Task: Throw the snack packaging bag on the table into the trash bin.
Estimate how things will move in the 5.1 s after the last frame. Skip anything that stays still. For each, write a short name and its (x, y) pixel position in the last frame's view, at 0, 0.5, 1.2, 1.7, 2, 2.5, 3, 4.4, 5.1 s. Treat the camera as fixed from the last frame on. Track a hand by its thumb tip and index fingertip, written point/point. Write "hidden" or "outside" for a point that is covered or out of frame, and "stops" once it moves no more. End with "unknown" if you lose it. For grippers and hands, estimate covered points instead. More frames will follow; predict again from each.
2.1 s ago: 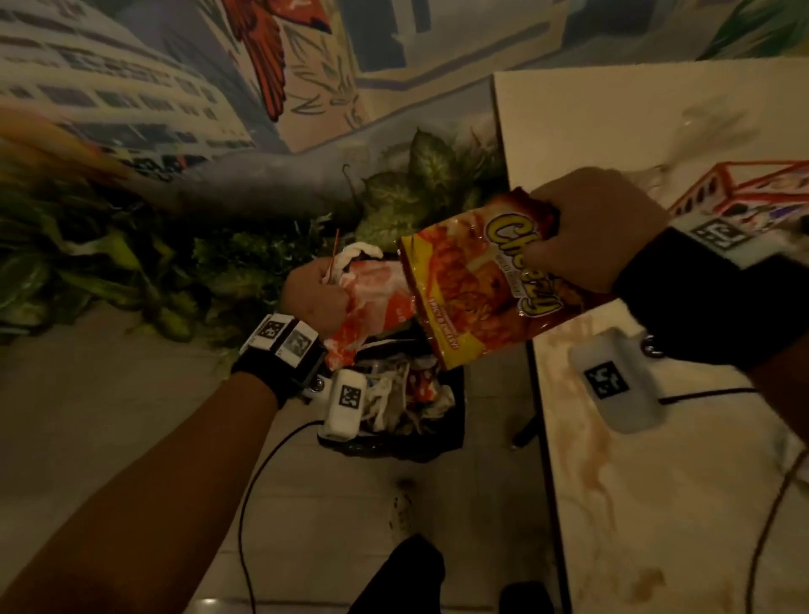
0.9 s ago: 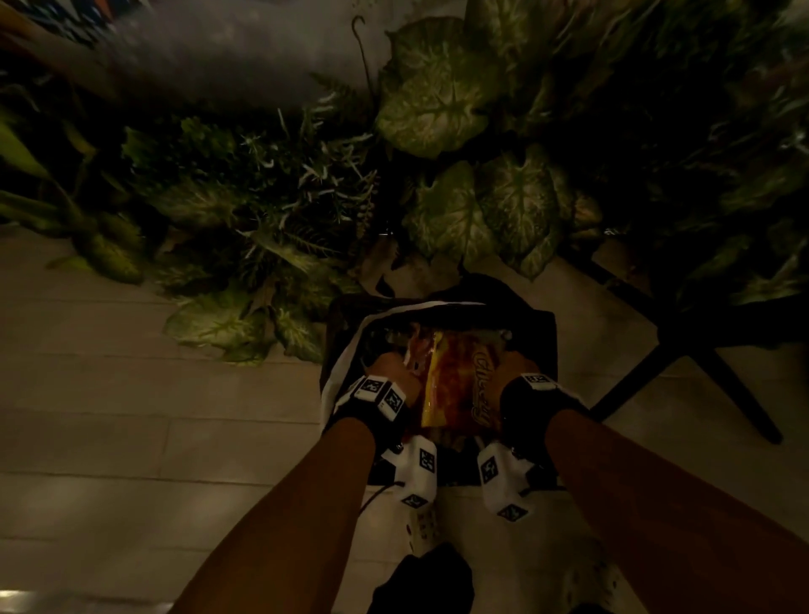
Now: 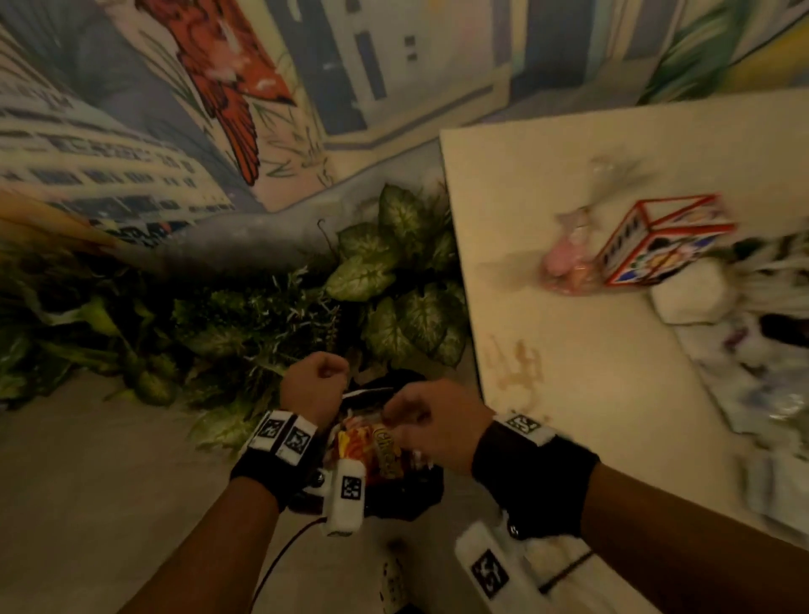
purple snack bag: hidden outside outside outside outside outside outside outside (714, 333)
white wrapping paper with gold print: (693, 291) (693, 291) (693, 291) (693, 291) (690, 302) (686, 320) (688, 330) (667, 315) (429, 318)
left hand: (342, 379)/(349, 369) (464, 365)/(475, 360) (738, 324)/(706, 269) (790, 319)/(747, 252) (776, 316)/(711, 265) (737, 347)/(687, 296) (757, 358)/(679, 307) (695, 348)/(684, 340) (455, 322)/(431, 319)
right hand: (389, 427)/(383, 415) (654, 509)/(635, 486) outside outside outside/(803, 294) outside outside outside (669, 240)/(698, 237)

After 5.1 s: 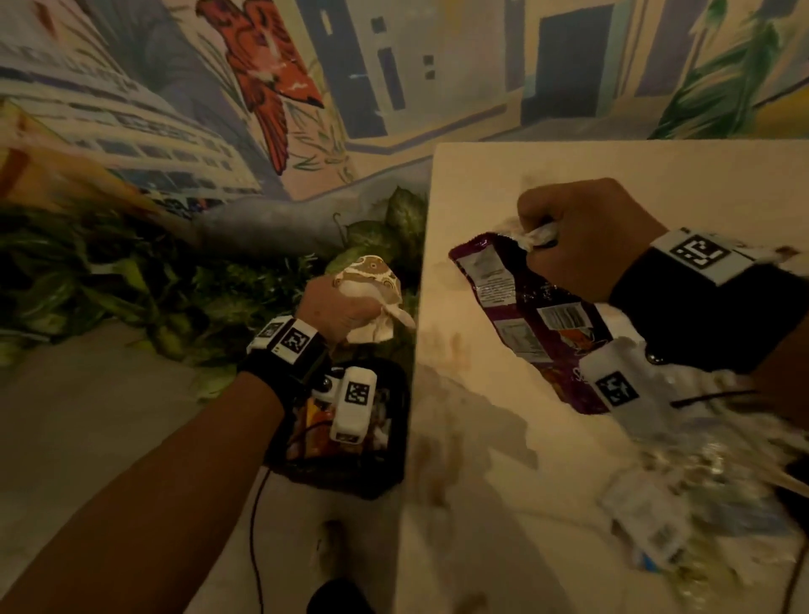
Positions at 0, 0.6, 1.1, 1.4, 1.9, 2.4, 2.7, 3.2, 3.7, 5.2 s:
purple snack bag: (533, 319) (303, 405) (337, 420) (341, 417) (323, 423) (323, 423) (323, 423) (323, 423) (323, 423) hidden
white wrapping paper with gold print: (370, 297) (280, 380) (311, 406) (311, 403) (291, 382) hidden hidden hidden hidden hidden
green and white snack packet: (643, 356) (643, 356) (643, 356) (643, 356) (643, 356) (643, 356) (643, 356) (643, 356) (645, 351) (612, 293)
clear plastic bag: (703, 458) (703, 458) (703, 458) (703, 458) (703, 458) (703, 458) (703, 458) (703, 458) (698, 456) (806, 368)
left hand: (384, 301)/(371, 298) (277, 388)/(273, 378) (309, 409)/(299, 403) (317, 414)/(303, 422) (296, 388)/(287, 403) (419, 324)/(413, 324) (520, 362)/(514, 359) (608, 417)/(654, 364) (654, 437)/(668, 382) (600, 325)/(605, 290)
right hand: (533, 245)/(544, 243) (330, 351)/(326, 351) (369, 389)/(368, 390) (364, 405)/(382, 399) (318, 387)/(327, 386) (453, 459)/(453, 442) (663, 468)/(660, 449) (716, 515)/(715, 419) (708, 505)/(706, 461) outside

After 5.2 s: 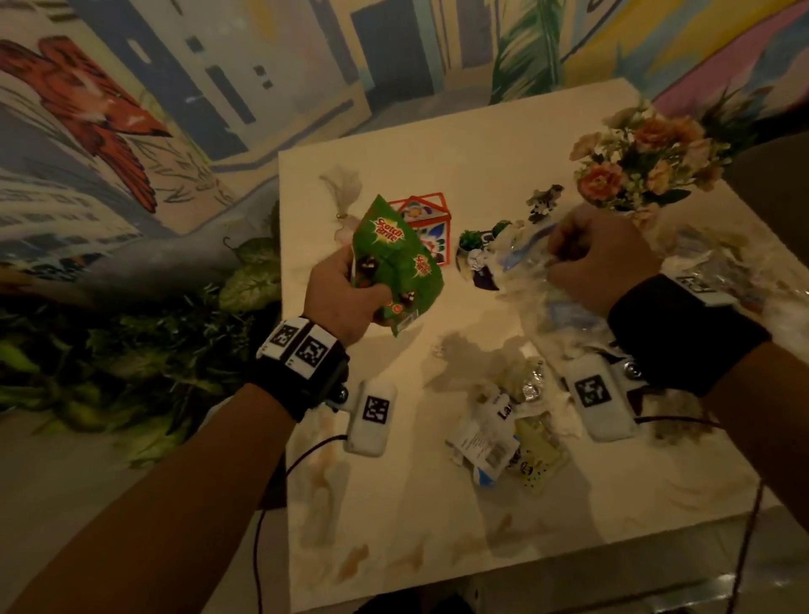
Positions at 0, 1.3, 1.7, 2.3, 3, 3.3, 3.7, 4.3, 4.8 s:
green and white snack packet: (397, 263) (225, 436) (247, 438) (240, 429) (249, 431) stops
clear plastic bag: (550, 285) (237, 424) (268, 429) stops
flattened white and blue carton: (485, 439) (485, 439) (485, 439) (485, 439) (485, 439) (485, 439) (485, 439) (494, 418) (464, 409)
pale yellow foil pouch: (537, 437) (537, 437) (537, 437) (537, 437) (537, 437) (537, 437) (537, 437) (537, 437) (515, 433)
left hand: (389, 294)/(386, 263) (214, 433)/(218, 432) (234, 444)/(230, 451) (238, 442)/(227, 450) (211, 356)/(207, 355) (318, 358)/(312, 352) (458, 374)/(442, 328) (511, 470)/(477, 389) (471, 441)/(455, 386)
right hand: (553, 265)/(551, 248) (243, 420)/(248, 413) (279, 424)/(284, 429) (273, 429)/(286, 414) (217, 480)/(217, 470) (446, 461)/(441, 449) (564, 428)/(559, 388) (533, 465)/(514, 367) (526, 451)/(523, 412)

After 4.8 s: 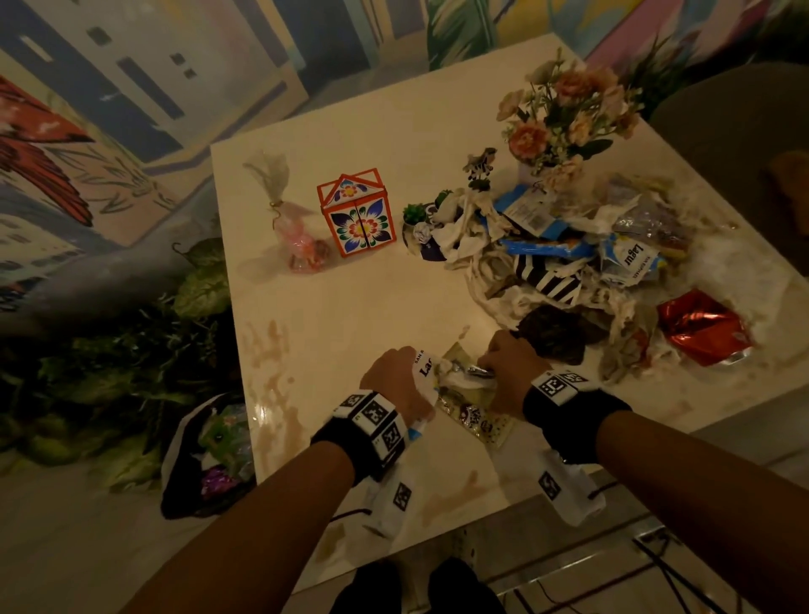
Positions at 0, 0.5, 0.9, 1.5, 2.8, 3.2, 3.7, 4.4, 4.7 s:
flattened white and blue carton: (423, 380) (410, 380) (395, 361) (438, 341) (138, 379) (113, 427) (196, 440) (225, 435) (197, 431)
pale yellow foil pouch: (473, 395) (483, 344) (506, 298) (507, 292) (352, 293) (163, 367) (226, 426) (252, 436) (212, 440)
left hand: (433, 409)/(413, 359) (421, 398)/(395, 348) (407, 379)/(396, 351) (437, 359)/(436, 335) (162, 374)/(133, 383) (127, 432)/(108, 433) (192, 452)/(189, 445) (226, 447)/(221, 444) (203, 441)/(186, 433)
right hand: (484, 410)/(480, 374) (508, 355)/(503, 346) (520, 308)/(511, 278) (518, 301)/(510, 276) (358, 306)/(350, 287) (165, 378)/(163, 363) (225, 430)/(237, 410) (255, 438)/(270, 421) (211, 427)/(241, 402)

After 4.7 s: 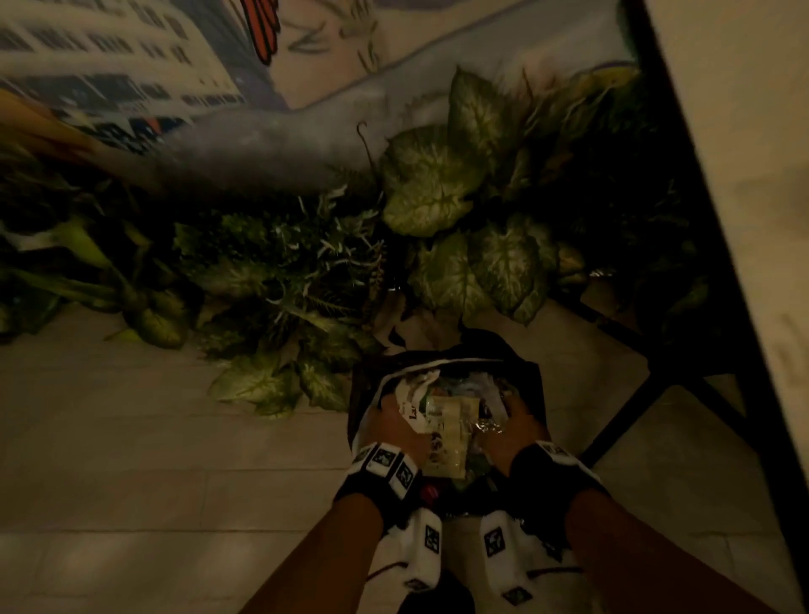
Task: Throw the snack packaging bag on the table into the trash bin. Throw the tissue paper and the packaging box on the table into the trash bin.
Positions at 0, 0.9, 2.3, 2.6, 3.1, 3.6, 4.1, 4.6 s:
flattened white and blue carton: (412, 403) hidden (627, 487) (627, 487) (627, 487) (627, 487) (627, 487) hidden
left hand: (435, 428)/(394, 400) outside outside outside outside outside outside unknown
right hand: (470, 420)/(497, 389) outside outside outside outside outside unknown

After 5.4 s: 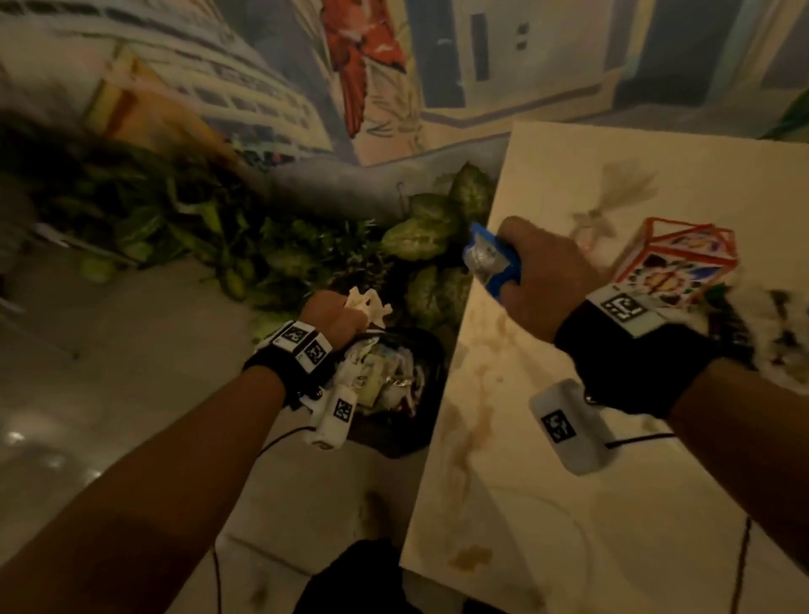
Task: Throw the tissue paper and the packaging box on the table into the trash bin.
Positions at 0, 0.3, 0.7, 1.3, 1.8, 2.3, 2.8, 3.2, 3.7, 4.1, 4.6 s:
blue packaging box: (489, 260) (372, 291) (374, 362) (392, 371) (389, 375) (376, 387) (382, 388) (382, 388) (382, 388) (382, 388) hidden
crumpled white tissue: (368, 306) (336, 332) (337, 341) (361, 361) (359, 360) (353, 354) (357, 364) stops
left hand: (362, 323)/(359, 330) (330, 340)/(322, 348) (322, 358)/(319, 357) (355, 388)/(356, 388) (364, 395)/(362, 388) (341, 369)/(341, 362) (328, 339)/(323, 336) (407, 314)/(408, 310) (621, 398)/(618, 366) (679, 423)/(668, 377) (748, 367)/(787, 332)
right hand: (495, 275)/(501, 258) (375, 306)/(376, 288) (372, 353)/(385, 348) (392, 372)/(398, 376) (379, 388)/(393, 385) (386, 379)/(410, 369) (342, 329)/(353, 327) (499, 419)/(501, 407) (795, 483)/(804, 471) outside outside

